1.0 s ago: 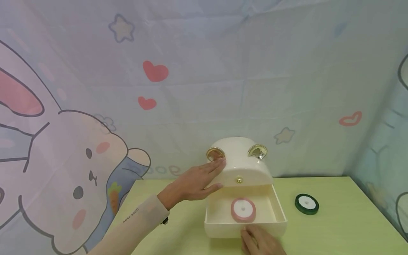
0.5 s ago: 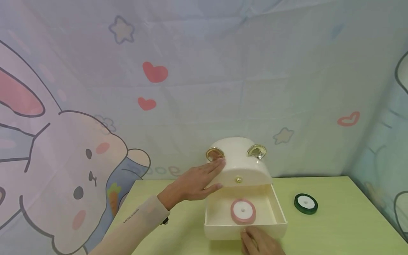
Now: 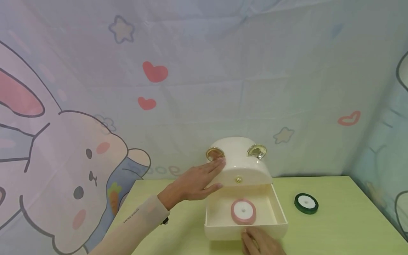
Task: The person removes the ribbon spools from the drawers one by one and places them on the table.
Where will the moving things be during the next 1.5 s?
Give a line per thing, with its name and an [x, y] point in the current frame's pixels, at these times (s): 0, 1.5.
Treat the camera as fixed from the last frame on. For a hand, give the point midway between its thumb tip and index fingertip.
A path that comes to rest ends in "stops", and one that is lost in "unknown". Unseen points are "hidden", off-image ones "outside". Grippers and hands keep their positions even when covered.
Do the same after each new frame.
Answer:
right hand: [239, 231] [245, 212]

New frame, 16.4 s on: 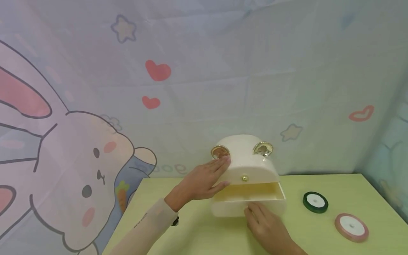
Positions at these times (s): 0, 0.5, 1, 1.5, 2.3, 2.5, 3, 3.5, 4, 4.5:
pale yellow ribbon spool: hidden hidden hidden hidden hidden hidden hidden [246, 212] [248, 221] [248, 223]
cream rectangular drawer with gold knob: [248, 201] [246, 193] stops
cream round-bottomed drawer with gold knob: hidden [242, 206] [242, 206] [242, 206] [245, 205] [245, 206] [246, 208] [248, 216] [250, 221] [250, 223]
right hand: [244, 207] [243, 194] [242, 190] [242, 200] [241, 202] [241, 202] [241, 209] [242, 224] [239, 244] [239, 247]

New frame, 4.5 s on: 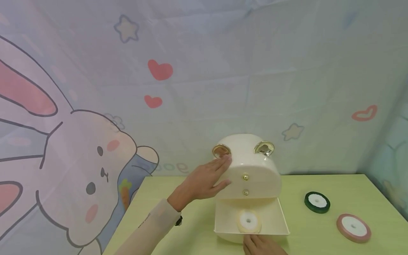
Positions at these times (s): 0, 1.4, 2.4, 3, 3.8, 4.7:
pale yellow ribbon spool: [249, 221] [249, 221] [248, 221] [248, 221] [250, 221] [262, 215]
right hand: [240, 245] [244, 214] [242, 220] [244, 221] [245, 221] [257, 216]

